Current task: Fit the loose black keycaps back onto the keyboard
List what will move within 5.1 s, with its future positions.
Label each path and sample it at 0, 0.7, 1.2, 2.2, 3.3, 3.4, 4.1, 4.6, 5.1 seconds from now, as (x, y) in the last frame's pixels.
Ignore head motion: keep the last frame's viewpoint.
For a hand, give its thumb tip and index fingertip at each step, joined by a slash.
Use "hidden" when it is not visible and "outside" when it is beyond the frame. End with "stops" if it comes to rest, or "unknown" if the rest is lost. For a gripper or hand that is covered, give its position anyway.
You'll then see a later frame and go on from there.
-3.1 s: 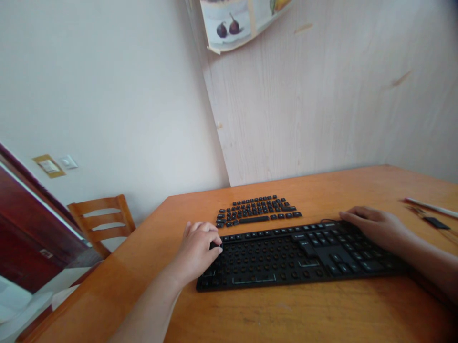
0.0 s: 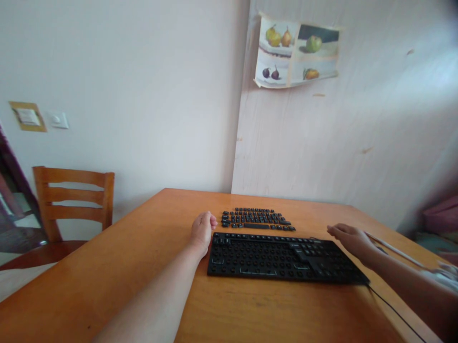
small black keycap: (236, 210) (236, 210) (236, 210) (237, 210) (236, 220) (236, 227) (234, 241) stops
right hand: (327, 227)/(331, 237) (257, 209)/(256, 210) (240, 209)/(239, 207) (238, 210)/(237, 210) (237, 222)/(237, 221) (238, 229)/(237, 229) (236, 244)/(234, 242) stops

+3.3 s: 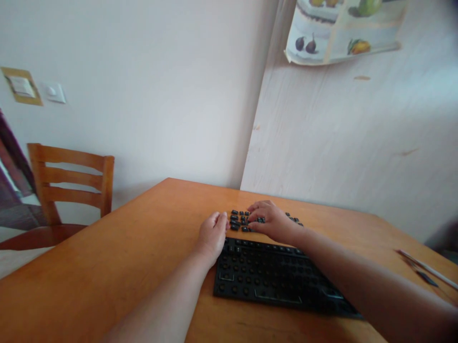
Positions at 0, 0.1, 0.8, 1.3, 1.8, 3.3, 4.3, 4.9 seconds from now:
small black keycap: (248, 223) (249, 233) (245, 250) stops
right hand: (249, 225)/(249, 225) (251, 236)/(249, 235) (249, 254)/(246, 251) (248, 253)/(245, 251) (248, 254)/(246, 252) (256, 255)/(248, 261) (258, 252)/(250, 258) (269, 217)/(264, 220)

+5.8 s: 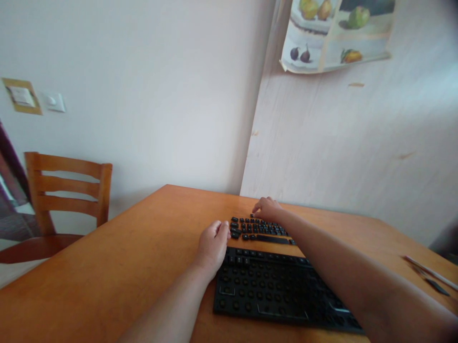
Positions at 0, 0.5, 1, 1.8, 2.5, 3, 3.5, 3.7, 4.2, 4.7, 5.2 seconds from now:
small black keycap: (252, 216) (252, 216) (252, 216) (261, 249) (255, 262) stops
right hand: (255, 216)/(254, 214) (254, 216)/(253, 215) (254, 216)/(254, 215) (264, 250)/(262, 248) (258, 267)/(256, 265) (258, 266)/(257, 264) (258, 266)/(259, 268) (258, 265)/(261, 269) (258, 263)/(260, 268) (266, 266)/(261, 271) (265, 270)/(261, 277)

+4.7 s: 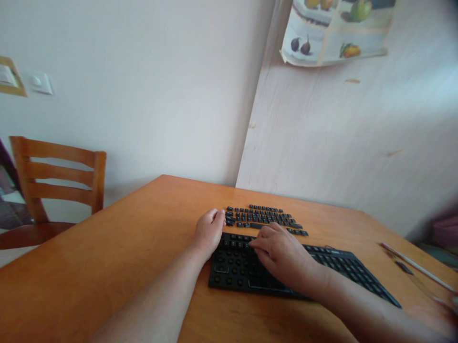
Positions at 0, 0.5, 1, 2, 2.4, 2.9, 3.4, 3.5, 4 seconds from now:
small black keycap: (251, 207) (251, 207) (251, 207) (251, 207) (251, 205) (250, 206) (256, 212) (259, 220) (256, 245)
right hand: (257, 249)/(253, 254) (257, 252)/(253, 258) (256, 251)/(251, 256) (259, 205)/(257, 204) (252, 206)/(251, 205) (252, 207)/(251, 206) (257, 214)/(256, 214) (260, 222)/(259, 222) (259, 249)/(259, 248)

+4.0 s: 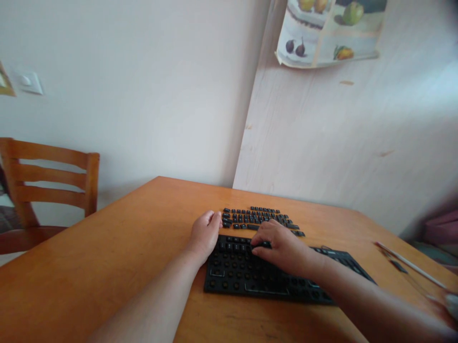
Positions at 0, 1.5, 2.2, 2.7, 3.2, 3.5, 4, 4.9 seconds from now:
right hand: (255, 251)/(255, 250) (253, 252)/(256, 253) (260, 254)/(256, 262) (259, 253)/(256, 262) (263, 219)/(260, 225) (261, 206)/(260, 208) (253, 208)/(253, 207) (253, 209)/(252, 208)

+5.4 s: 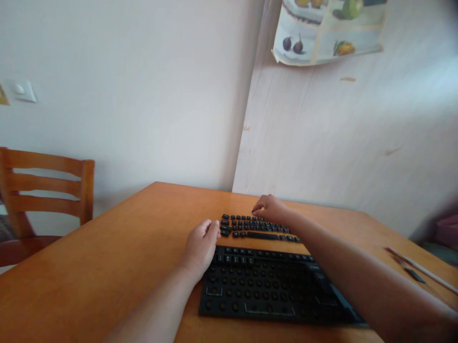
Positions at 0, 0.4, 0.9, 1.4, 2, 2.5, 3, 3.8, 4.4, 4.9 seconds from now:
small black keycap: (253, 212) (260, 251) (258, 261) stops
right hand: (256, 213)/(254, 214) (262, 252)/(261, 251) (261, 266)/(260, 266) (261, 265)/(262, 266) (260, 266)/(264, 269) (267, 266)/(269, 278) (267, 265)/(269, 279) (266, 214)/(268, 219) (259, 215)/(258, 213) (257, 214)/(258, 214)

